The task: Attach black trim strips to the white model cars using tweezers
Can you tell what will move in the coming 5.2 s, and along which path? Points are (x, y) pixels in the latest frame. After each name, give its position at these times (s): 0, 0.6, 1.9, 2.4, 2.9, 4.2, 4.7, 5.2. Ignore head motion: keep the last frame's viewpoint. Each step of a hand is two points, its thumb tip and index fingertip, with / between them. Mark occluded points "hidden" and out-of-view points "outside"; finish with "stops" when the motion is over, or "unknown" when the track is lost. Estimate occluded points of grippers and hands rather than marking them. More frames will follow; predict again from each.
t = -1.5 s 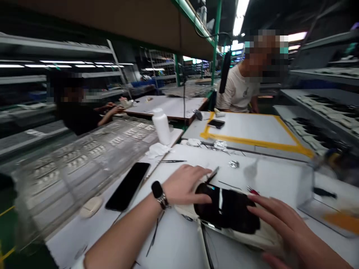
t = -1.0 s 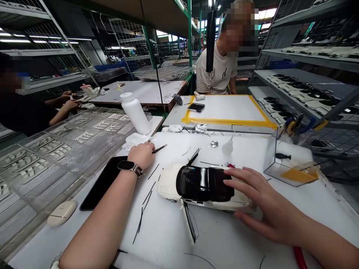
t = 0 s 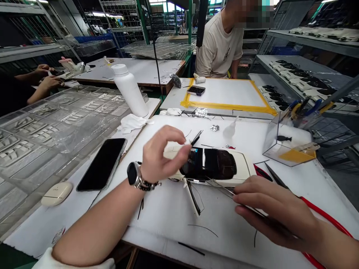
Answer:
white model car with black roof: (206, 167) (206, 167) (209, 165) (212, 165) (206, 164) (200, 164) (199, 167) (197, 164)
black metal tweezers: (244, 203) (225, 198) hidden hidden (282, 143) (214, 132) (241, 122) (262, 172)
left hand: (191, 149)/(187, 150) (189, 146)/(189, 148) (192, 152)/(199, 151) (206, 174)/(215, 180) (211, 181)/(213, 186) (213, 188)/(210, 189) (212, 180)/(213, 180) (215, 171)/(216, 172)
right hand: (244, 211)/(235, 207) (240, 218)/(225, 212) unknown

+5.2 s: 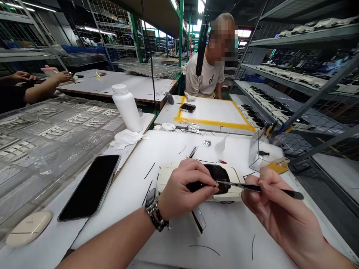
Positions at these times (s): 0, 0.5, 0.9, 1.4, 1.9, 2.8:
black metal tweezers: (259, 188) (259, 192) (260, 192) (260, 193) (264, 192) (269, 193)
left hand: (218, 188)/(218, 189) (217, 187)/(216, 190) (217, 187)/(216, 190) (217, 187)/(216, 190) (216, 185)/(215, 187) (209, 186)/(213, 172)
right hand: (265, 185)/(271, 194) (262, 185)/(269, 193) (261, 186)/(268, 193) (263, 187)/(269, 196) (270, 191)/(274, 196) (269, 194)/(277, 195)

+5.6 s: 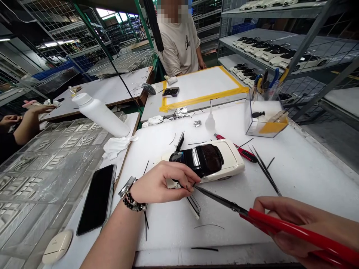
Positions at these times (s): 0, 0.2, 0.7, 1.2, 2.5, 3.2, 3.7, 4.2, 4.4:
white model car with black roof: (203, 163) (202, 162) (202, 163) (199, 165) (181, 180) (178, 183) (176, 184) (176, 185) (179, 183)
red-handled scissors: (264, 220) (263, 220) (270, 223) (319, 193) (332, 207) stops
small translucent glue bottle: (210, 121) (210, 121) (210, 121) (210, 121) (222, 175) (215, 183) (213, 184) (254, 162) (214, 120)
left hand: (191, 194)/(194, 197) (192, 193)/(194, 197) (189, 199)/(189, 203) (186, 209)/(174, 209) (171, 155)/(173, 193) (171, 159)/(172, 193) (171, 159)/(170, 193) (169, 163)/(166, 195) (176, 172)/(169, 201)
right hand: (271, 245)/(266, 232) (271, 245)/(265, 233) (285, 242)/(277, 233) (313, 195)/(311, 184) (211, 174)/(226, 178) (208, 182)/(217, 183) (207, 180)/(216, 181) (250, 149)/(264, 148) (216, 119)/(230, 112)

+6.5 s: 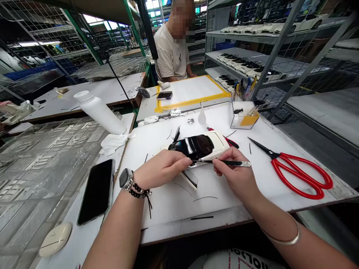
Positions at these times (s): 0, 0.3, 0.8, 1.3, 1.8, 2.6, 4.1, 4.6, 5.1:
white model car with black roof: (196, 148) (197, 149) (196, 149) (197, 149) (197, 149) (191, 150) (190, 151) stops
black metal tweezers: (225, 162) (224, 165) (218, 171) (220, 169) (219, 170) (203, 146) (276, 100) (285, 85) (246, 134)
thin applicator stick: hidden hidden hidden hidden hidden hidden (255, 104) (257, 104) (212, 148)
left hand: (192, 158)/(185, 175) (193, 163)/(187, 175) (197, 189)/(193, 166) (208, 188)/(193, 165) (208, 186)/(193, 166) (192, 163)/(180, 169) (179, 145)/(164, 157) stops
right hand: (213, 159)/(222, 163) (212, 163)/(220, 166) (211, 170)/(217, 175) (212, 168)/(218, 171) (212, 169)/(216, 172) (200, 155)/(199, 152) (258, 99)/(258, 95) (258, 97)/(262, 96) (215, 146)/(220, 148)

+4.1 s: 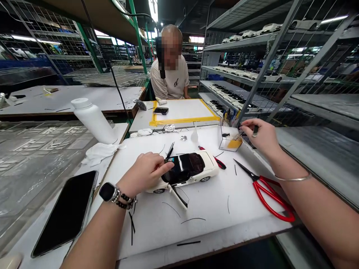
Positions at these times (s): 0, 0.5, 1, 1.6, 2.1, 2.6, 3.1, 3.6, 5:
black metal tweezers: (255, 131) (262, 121) (238, 159) (211, 162) (253, 139) (292, 118) (250, 123) (205, 157) (199, 169)
thin applicator stick: (240, 132) (242, 132) (205, 168) (186, 173) (226, 149) (258, 129) (232, 131) hidden hidden
left hand: (174, 162)/(158, 173) (175, 163)/(158, 174) (174, 162)/(158, 173) (176, 164)/(161, 174) (183, 194)/(181, 153) (194, 179)/(189, 156) (191, 180)/(188, 157) (175, 178)/(167, 153) (161, 178)/(175, 152)
right hand: (242, 128)/(242, 125) (242, 127)/(245, 126) (208, 167)/(212, 168) (195, 168)/(196, 172) unknown

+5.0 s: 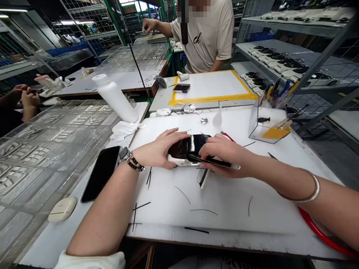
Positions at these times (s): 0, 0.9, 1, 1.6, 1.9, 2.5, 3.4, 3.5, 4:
white model car with black roof: (196, 149) (197, 150) (197, 150) (196, 149) (198, 149) (198, 146) (195, 150) (193, 150) (187, 152)
black metal tweezers: (216, 161) (207, 140) (210, 142) (212, 143) (213, 142) (218, 138) (230, 115) (216, 120) (205, 119)
left hand: (172, 162)/(190, 136) (176, 166)/(190, 137) (176, 166)/(190, 137) (178, 164)/(189, 137) (180, 164)/(188, 137) (186, 156)/(188, 151) (191, 156)/(187, 161) (190, 155)/(186, 160) (184, 150)/(181, 154)
right hand: (203, 165)/(206, 163) (197, 151)/(204, 147) (198, 151)/(206, 148) (201, 151)/(208, 148) (202, 150)/(208, 148) (208, 145)/(218, 141) (214, 118)/(222, 119) (208, 123)/(215, 124) (197, 120)/(202, 120)

